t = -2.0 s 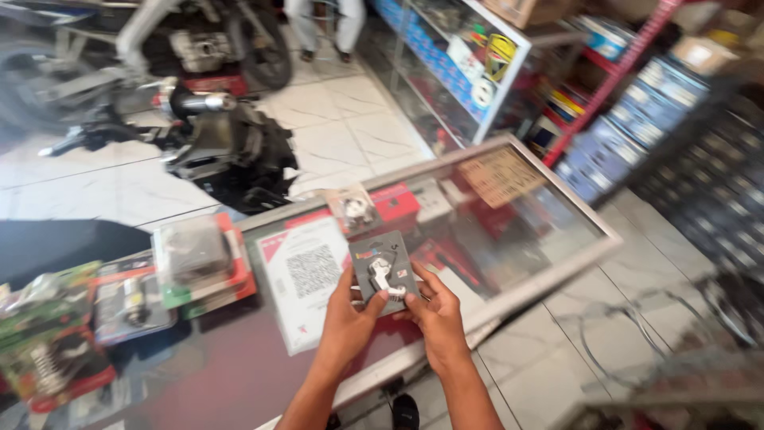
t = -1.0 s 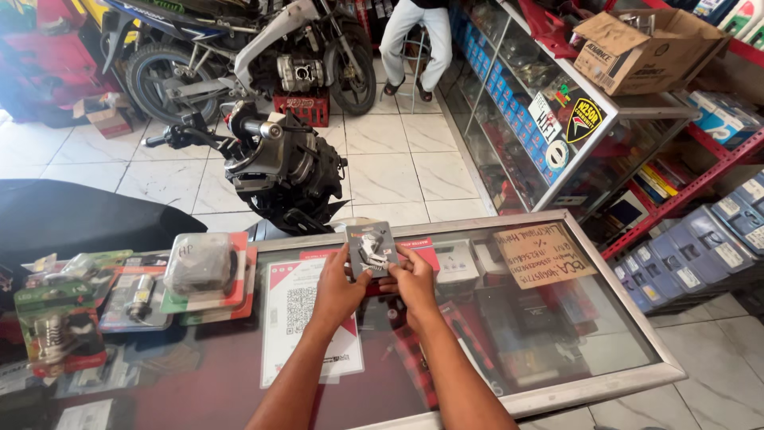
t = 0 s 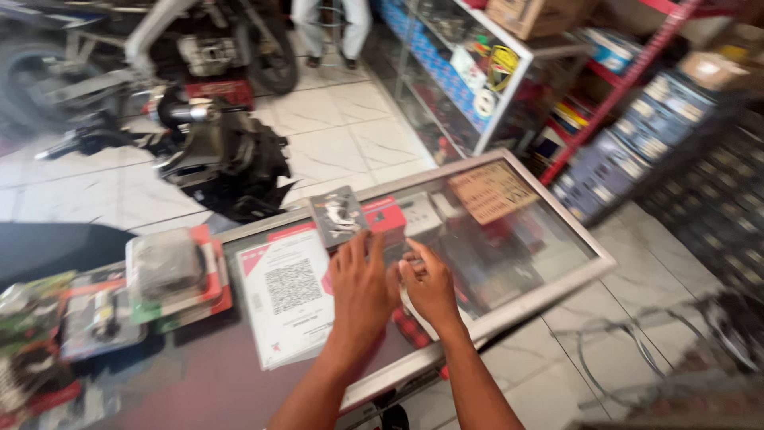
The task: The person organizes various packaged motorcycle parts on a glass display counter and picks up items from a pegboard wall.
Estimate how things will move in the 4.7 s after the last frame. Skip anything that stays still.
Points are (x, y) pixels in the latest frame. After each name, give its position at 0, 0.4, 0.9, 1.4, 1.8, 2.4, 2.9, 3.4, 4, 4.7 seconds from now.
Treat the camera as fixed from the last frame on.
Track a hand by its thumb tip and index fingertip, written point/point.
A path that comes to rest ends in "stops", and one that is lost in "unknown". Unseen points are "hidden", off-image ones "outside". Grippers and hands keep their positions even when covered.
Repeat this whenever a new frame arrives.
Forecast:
left hand: (395, 268)/(379, 233) (472, 375)/(478, 338) outside outside outside unknown
right hand: (402, 264)/(407, 241) (492, 363)/(504, 342) outside outside outside unknown

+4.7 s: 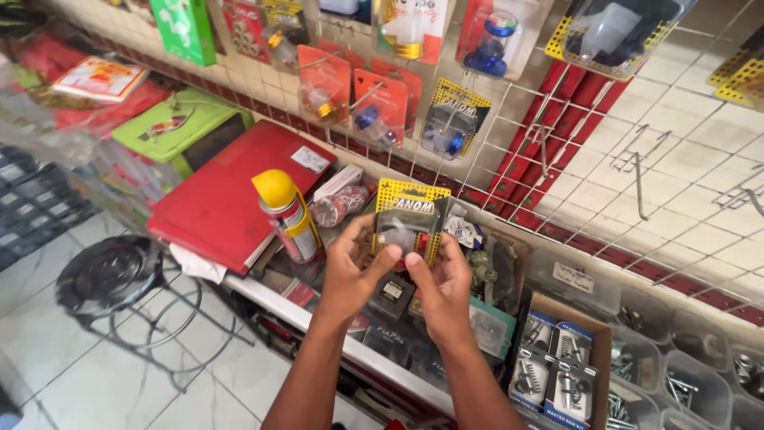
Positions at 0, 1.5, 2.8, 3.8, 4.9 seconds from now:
yellow Panom pack with red-capped part: (408, 223) outside outside outside outside
left hand: (398, 250)/(389, 217) outside outside outside outside
right hand: (410, 255)/(417, 233) outside outside unknown

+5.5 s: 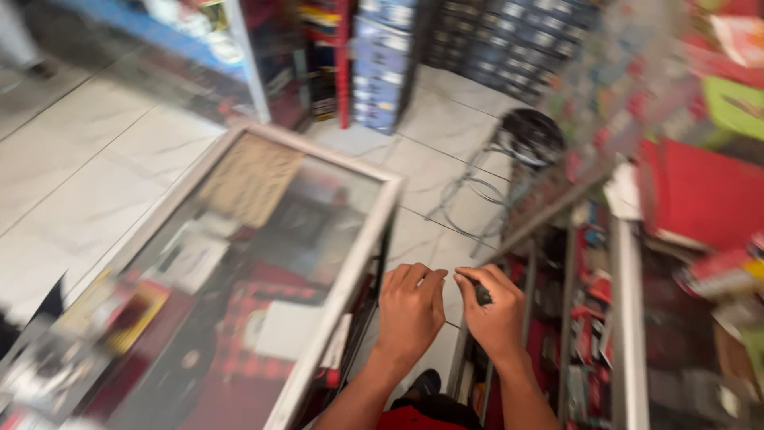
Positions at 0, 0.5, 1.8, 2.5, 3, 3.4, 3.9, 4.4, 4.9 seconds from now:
left hand: (441, 281)/(444, 273) (645, 308)/(658, 288) outside outside outside outside outside outside outside
right hand: (459, 277)/(460, 269) (655, 313)/(668, 292) outside outside outside outside outside outside (754, 335)/outside

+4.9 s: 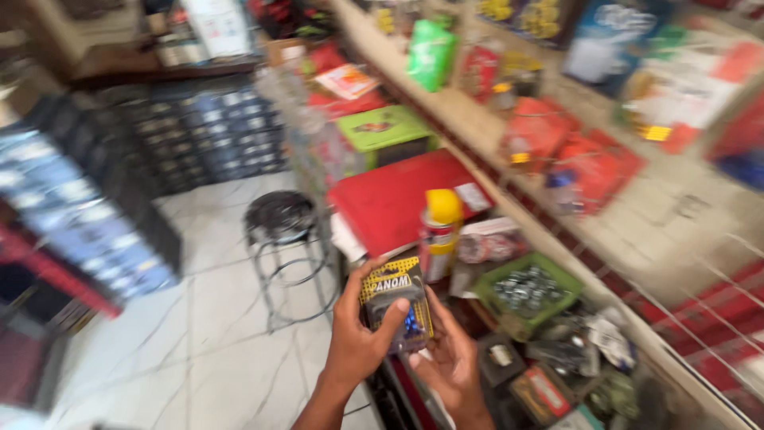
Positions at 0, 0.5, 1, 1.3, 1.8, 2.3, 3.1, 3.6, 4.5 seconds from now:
yellow Panom pack with blue-capped part: (396, 305) outside outside outside outside outside outside outside outside
left hand: (406, 302)/(386, 262) outside/(136, 427) outside outside outside outside outside outside outside
right hand: (416, 357)/(430, 295) outside/(197, 388) outside outside outside outside outside outside outside

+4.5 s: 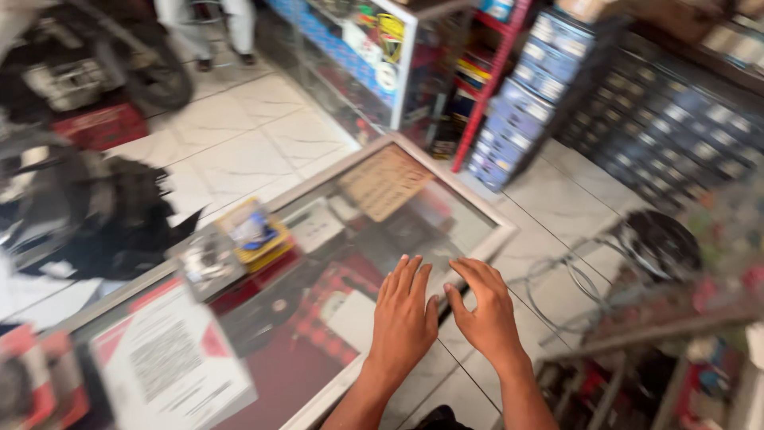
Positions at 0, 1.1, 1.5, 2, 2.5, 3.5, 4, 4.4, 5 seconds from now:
orange pack with blue-capped part: hidden hidden hidden hidden hidden outside outside outside (724, 336)
left hand: (434, 298)/(427, 264) outside outside unknown
right hand: (448, 286)/(452, 261) outside outside unknown

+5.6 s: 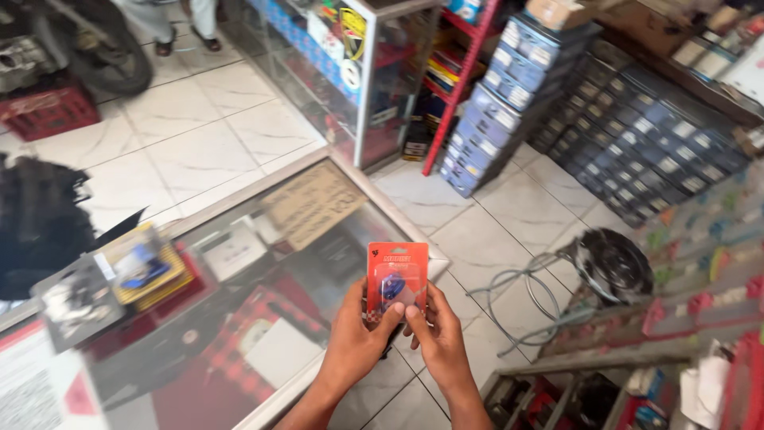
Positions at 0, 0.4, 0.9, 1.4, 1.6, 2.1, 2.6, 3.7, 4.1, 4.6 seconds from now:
orange pack with blue-capped part: (396, 282) (324, 293) (272, 262) (238, 228) (241, 230) (231, 225) (230, 227) (238, 227) hidden hidden
left hand: (399, 305)/(380, 274) (340, 313)/(303, 283) (321, 290)/(266, 274) (286, 252)/(240, 245) (281, 251)/(256, 242) (276, 252)/(250, 240) (279, 254)/(249, 245) (453, 328)/(461, 295) (568, 382)/(589, 353) outside
right hand: (409, 309)/(411, 283) (349, 321)/(367, 267) (304, 289)/(300, 241) (268, 250)/(271, 221) (268, 245)/(273, 224) (265, 238)/(268, 216) (262, 243)/(270, 222) (463, 326)/(466, 309) (588, 385)/(604, 371) outside

